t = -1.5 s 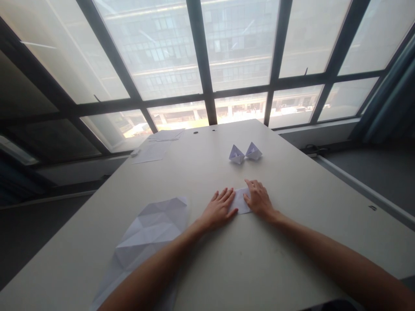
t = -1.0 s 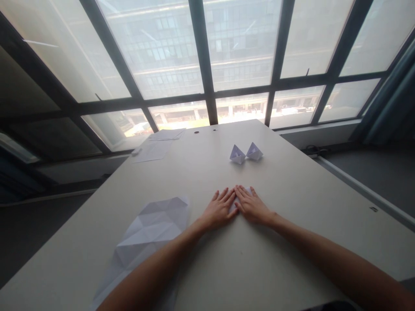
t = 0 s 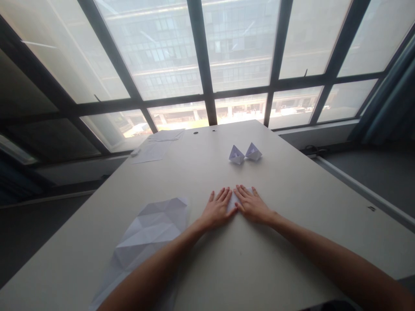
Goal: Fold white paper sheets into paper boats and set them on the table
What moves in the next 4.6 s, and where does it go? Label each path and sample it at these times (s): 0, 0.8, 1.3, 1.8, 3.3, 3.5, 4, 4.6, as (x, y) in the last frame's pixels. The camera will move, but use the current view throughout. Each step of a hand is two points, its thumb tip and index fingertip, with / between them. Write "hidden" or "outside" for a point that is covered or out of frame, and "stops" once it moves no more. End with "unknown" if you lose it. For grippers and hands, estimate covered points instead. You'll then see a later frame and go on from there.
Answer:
left hand: (237, 208)/(233, 191) (230, 202)/(232, 189) (235, 206)/(236, 192) (236, 208)/(236, 193) (221, 196)/(221, 186) (232, 202)/(236, 190) (234, 206)/(238, 192) (233, 208)/(230, 190)
right hand: (236, 204)/(234, 190) (236, 204)/(237, 189) (237, 205)/(235, 190) (248, 192)/(251, 182) unknown

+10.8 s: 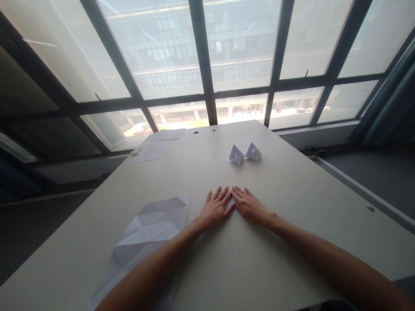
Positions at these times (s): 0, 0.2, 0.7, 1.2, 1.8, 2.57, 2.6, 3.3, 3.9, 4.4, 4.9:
white paper sheet being folded: (233, 202) (233, 201) (233, 202) (237, 202) (235, 204) (232, 201) (232, 201) (235, 196) stops
left hand: (234, 206)/(234, 191) (234, 206)/(232, 191) (226, 200)/(215, 188) (233, 206)/(234, 192) (233, 206)/(235, 192) (233, 205)/(224, 188) (233, 204)/(223, 188) (228, 200)/(224, 190) (230, 203)/(227, 190) (228, 200)/(227, 190) (227, 199)/(226, 190)
right hand: (238, 202)/(232, 190) (236, 204)/(235, 189) (239, 201)/(243, 187) (243, 198)/(243, 186) (237, 205)/(233, 190) (237, 205)/(237, 189) (237, 206)/(237, 189) (241, 199)/(244, 185) (242, 198)/(245, 187) (239, 201)/(240, 193) (238, 204)/(239, 194)

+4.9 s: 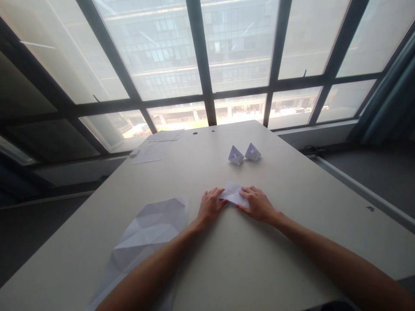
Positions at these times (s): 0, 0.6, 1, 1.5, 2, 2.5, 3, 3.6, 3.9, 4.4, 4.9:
white paper sheet being folded: (233, 194) (234, 195) (236, 197) (239, 193) (243, 194) (240, 203) (241, 203) (239, 205) (237, 207) (234, 208) (234, 210)
left hand: (227, 200)/(225, 190) (228, 200)/(225, 189) (227, 199)/(223, 185) (232, 200)/(236, 194) (235, 212)/(243, 200) (235, 209)/(240, 208) (234, 209)/(239, 198) (233, 208)/(236, 195) (232, 208)/(231, 190) (229, 204)/(233, 192) (231, 204)/(233, 196)
right hand: (238, 205)/(239, 195) (241, 199)/(242, 199) (245, 192)/(247, 199) (250, 187)/(248, 191) (256, 182)/(253, 186) (249, 191)/(248, 190) (250, 192)/(248, 192) (246, 193)/(238, 189) (245, 202)/(235, 198) (243, 209)/(236, 208) (240, 206)/(238, 211)

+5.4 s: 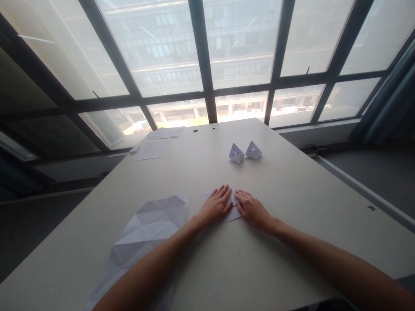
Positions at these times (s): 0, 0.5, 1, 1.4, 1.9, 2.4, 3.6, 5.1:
left hand: (232, 204)/(232, 190) (230, 202)/(230, 188) (232, 203)/(235, 192) (229, 204)/(235, 191) (227, 204)/(233, 190) (231, 204)/(235, 190) (229, 201)/(233, 190) (225, 196)/(222, 184)
right hand: (236, 204)/(232, 196) (236, 208)/(245, 191) (243, 205)/(245, 191) (227, 220)/(231, 197) (235, 211)/(248, 192) (230, 211)/(235, 192) (228, 221)/(230, 200) (238, 206)/(232, 193)

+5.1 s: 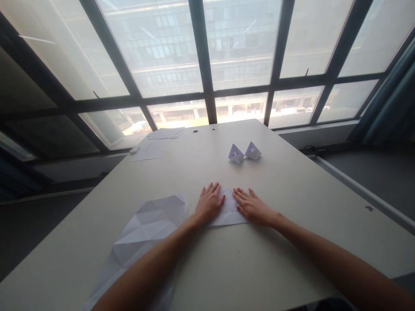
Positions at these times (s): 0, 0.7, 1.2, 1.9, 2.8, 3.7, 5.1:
white paper sheet being folded: (229, 209) (230, 200) (235, 201) (238, 203) (238, 204) (238, 206) (239, 210)
left hand: (224, 196)/(221, 185) (219, 194)/(216, 178) (226, 200)/(235, 193) (230, 207)/(238, 200) (232, 207)/(240, 202) (230, 209)/(238, 204) (231, 212)/(242, 205)
right hand: (237, 206)/(232, 193) (241, 200)/(237, 188) (241, 200)/(236, 188) (242, 201)/(236, 189) (240, 201)/(237, 187) (239, 201)/(233, 197) (236, 200)/(231, 191)

